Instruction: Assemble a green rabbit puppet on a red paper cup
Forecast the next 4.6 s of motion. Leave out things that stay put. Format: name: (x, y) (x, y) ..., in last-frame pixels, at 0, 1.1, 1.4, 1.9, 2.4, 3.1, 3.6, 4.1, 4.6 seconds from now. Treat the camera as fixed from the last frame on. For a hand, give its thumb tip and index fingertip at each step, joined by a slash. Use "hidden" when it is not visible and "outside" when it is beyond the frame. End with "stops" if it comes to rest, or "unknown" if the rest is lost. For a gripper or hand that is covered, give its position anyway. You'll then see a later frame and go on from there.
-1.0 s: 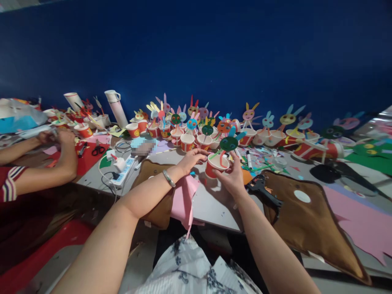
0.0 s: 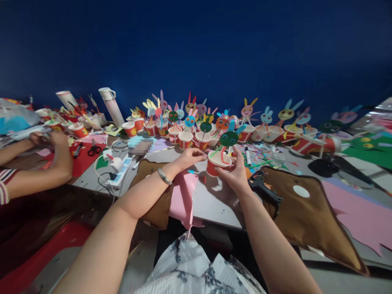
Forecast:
red paper cup with green rabbit puppet: (219, 160) (218, 161) (217, 160) (216, 158) (214, 157) (214, 157) (212, 158) (211, 160) (211, 161)
left hand: (210, 158)/(207, 156) (210, 157)/(204, 157) (212, 156)/(204, 157) (209, 153)/(202, 156) (206, 152)/(200, 154) (207, 153)/(201, 155) (204, 155)/(200, 155) stops
right hand: (215, 167)/(231, 145) (214, 167)/(230, 146) (213, 166)/(228, 146) (215, 164)/(222, 150) (224, 158)/(222, 157) (223, 158)/(224, 161) (222, 158)/(225, 162) (223, 158)/(227, 162) (222, 159)/(223, 158)

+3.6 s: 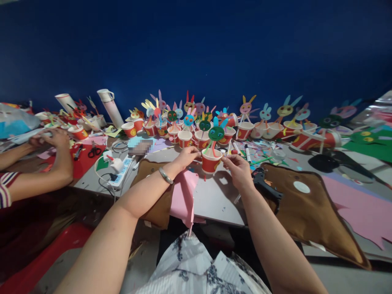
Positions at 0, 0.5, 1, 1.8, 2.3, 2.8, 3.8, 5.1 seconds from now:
red paper cup with green rabbit puppet: (212, 156) (211, 159) (211, 159) (210, 160) (209, 160) (201, 151) (202, 154) (204, 154)
small pink paper piece: hidden hidden hidden hidden hidden (204, 177) (204, 177) (218, 167)
left hand: (203, 153)/(200, 154) (202, 155)/(199, 155) (202, 156)/(200, 156) (200, 161)/(202, 152) (209, 169)/(207, 146) (205, 157)/(199, 139) (206, 162)/(201, 143) (219, 167)/(218, 167)
right hand: (222, 156)/(225, 160) (223, 156)/(226, 160) (221, 157)/(222, 156) (222, 156)/(222, 155) (220, 158)/(220, 156) (216, 161)/(215, 161) (213, 163)/(217, 160) (222, 165)/(221, 167)

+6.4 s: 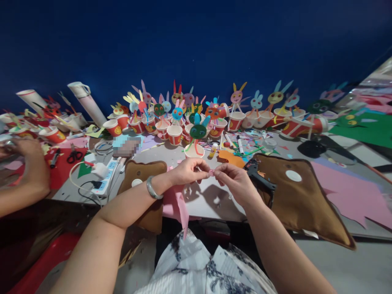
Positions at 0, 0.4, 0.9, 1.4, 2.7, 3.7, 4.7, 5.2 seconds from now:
black hot glue gun: (260, 179) (260, 179) (255, 174) (267, 187) (251, 196) (252, 195) (252, 197) hidden
small pink paper piece: (212, 172) (210, 172) (214, 177) (216, 178) stops
left hand: (214, 176)/(209, 173) (209, 174)/(208, 175) (207, 178)/(211, 180) (209, 176)/(212, 178) (207, 179)/(212, 181) (206, 180)/(212, 182) (208, 180)/(212, 182) (210, 181)/(211, 183)
right hand: (212, 170)/(214, 175) (227, 174)/(226, 170) (256, 180)/(260, 174) (260, 196)/(258, 208) (245, 205)/(245, 224) (245, 204)/(252, 232) (244, 206)/(251, 232) unknown

